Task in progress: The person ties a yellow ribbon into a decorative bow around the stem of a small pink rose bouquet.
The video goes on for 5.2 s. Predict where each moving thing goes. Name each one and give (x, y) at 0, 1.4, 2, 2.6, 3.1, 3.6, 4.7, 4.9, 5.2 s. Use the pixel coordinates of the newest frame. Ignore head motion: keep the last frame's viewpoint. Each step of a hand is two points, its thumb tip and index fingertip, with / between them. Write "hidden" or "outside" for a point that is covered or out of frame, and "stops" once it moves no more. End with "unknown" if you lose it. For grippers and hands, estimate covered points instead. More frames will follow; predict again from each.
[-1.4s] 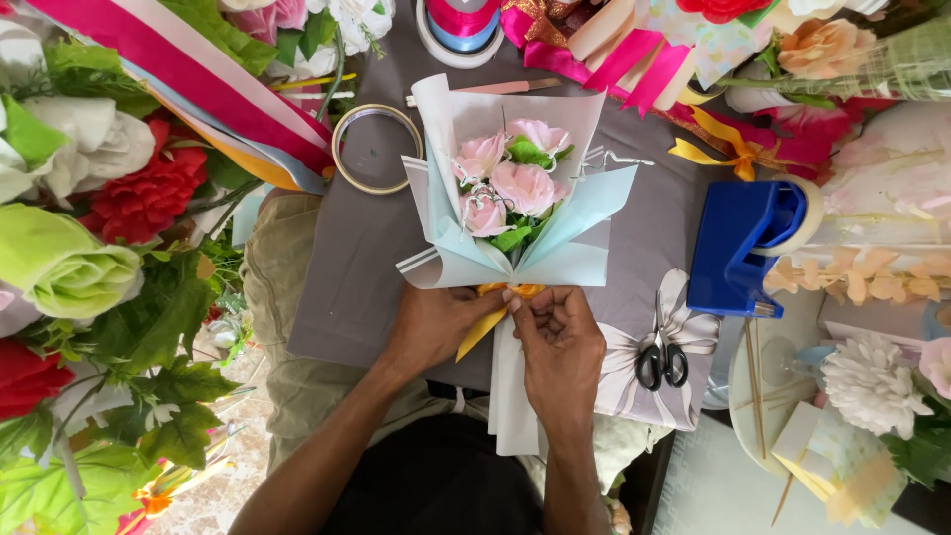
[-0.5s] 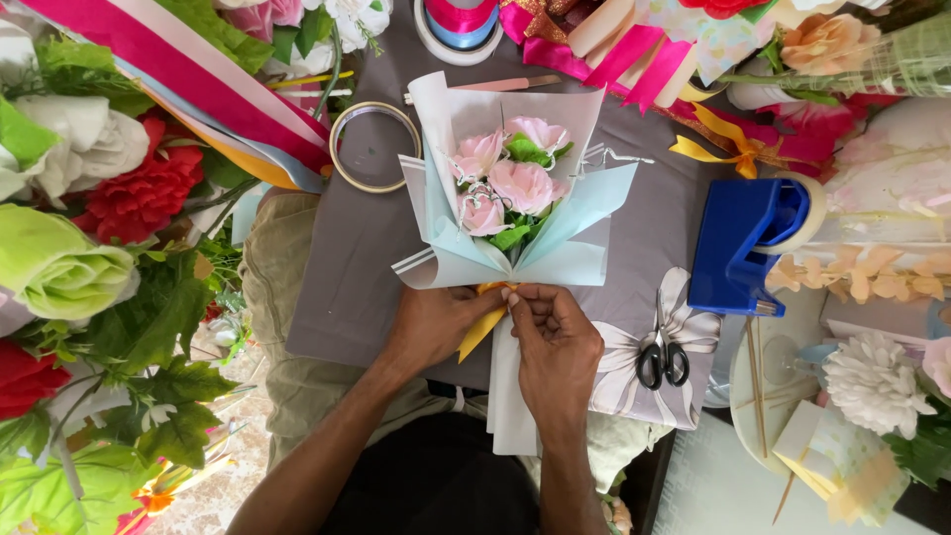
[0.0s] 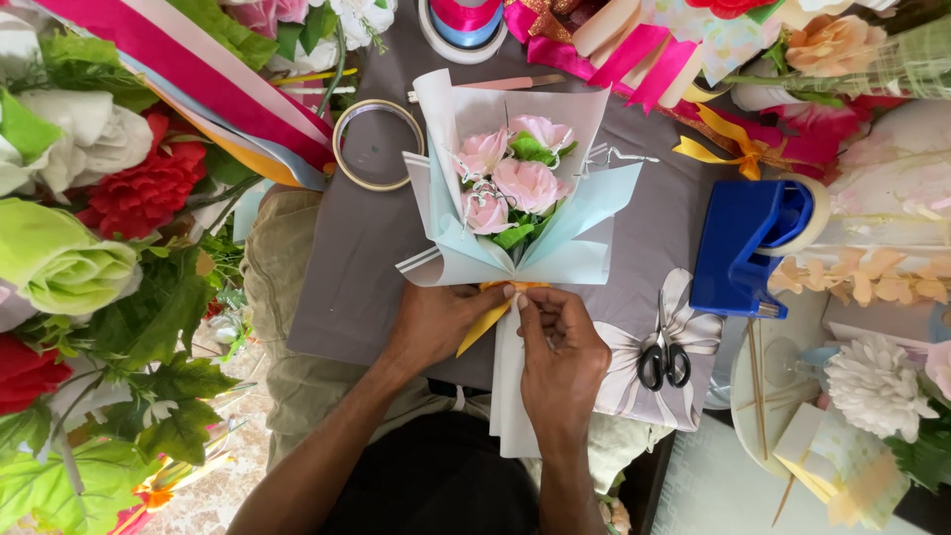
yellow ribbon bow: (501, 293) (497, 301) (498, 304) (502, 302) (506, 297) (508, 299) (517, 301) stops

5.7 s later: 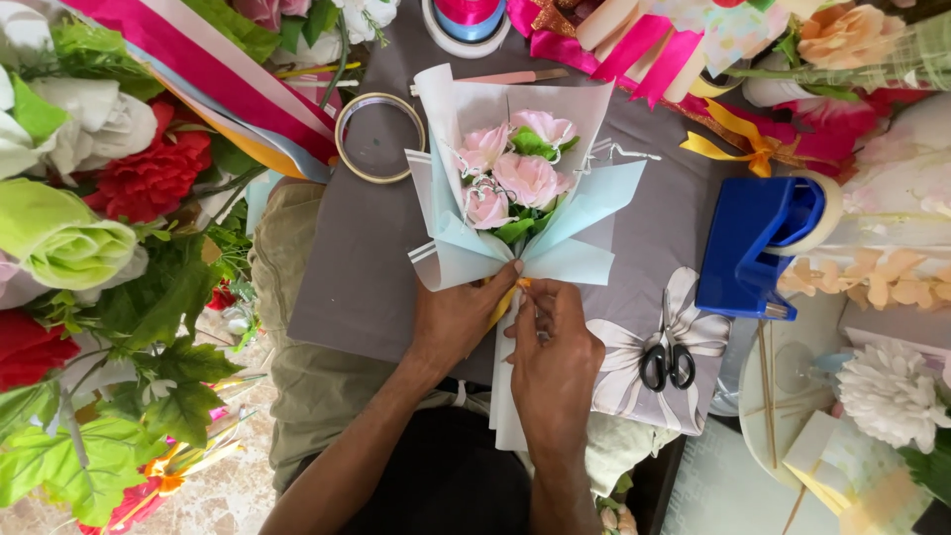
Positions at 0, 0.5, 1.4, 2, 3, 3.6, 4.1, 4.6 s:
left hand: (519, 268)/(514, 283) (521, 266)/(506, 277) (502, 283)/(513, 258) (482, 289)/(513, 261) (515, 266)/(506, 266) (520, 265)/(498, 267) (491, 281)/(509, 260) (516, 273)/(492, 245)
right hand: (522, 298)/(527, 290) (532, 311)/(530, 290) (510, 310)/(520, 284) (509, 312)/(519, 295) (511, 319)/(518, 299) (509, 316)/(519, 295) (511, 319)/(517, 295) (509, 328)/(516, 307)

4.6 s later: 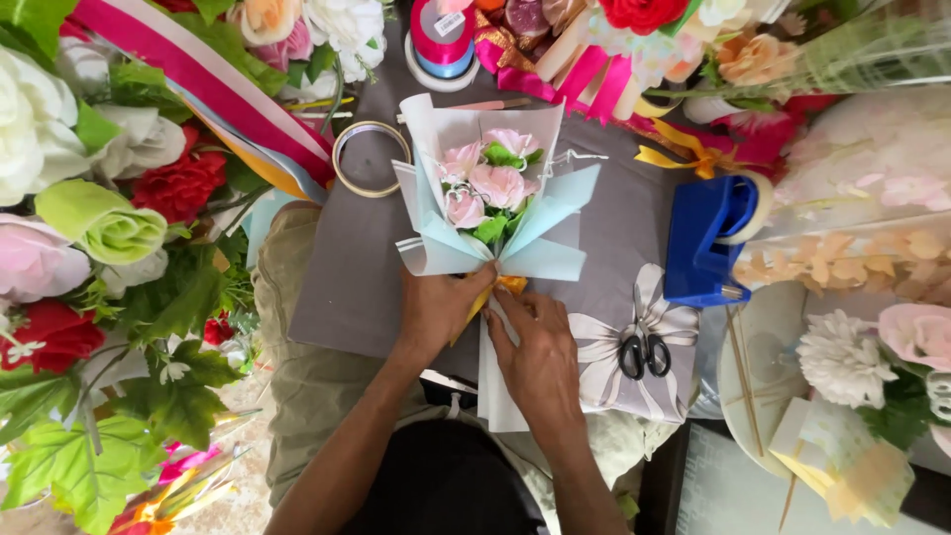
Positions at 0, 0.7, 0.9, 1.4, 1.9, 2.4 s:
wrapped pink rose bouquet: (493, 221) (492, 222) (491, 226) (514, 237) (561, 236) (558, 227)
yellow ribbon bow: (499, 287) (489, 285) (488, 290) (501, 303) (538, 296) (539, 287)
left hand: (495, 262)/(473, 241) (470, 274)/(475, 282) (473, 287)/(476, 285) (489, 315)/(486, 288) (487, 347)/(482, 308) (514, 357)/(518, 349)
right hand: (492, 313)/(497, 293) (485, 319)/(511, 318) (487, 322)/(504, 324) (493, 335)/(506, 345) (530, 326)/(543, 330) (532, 317)/(542, 330)

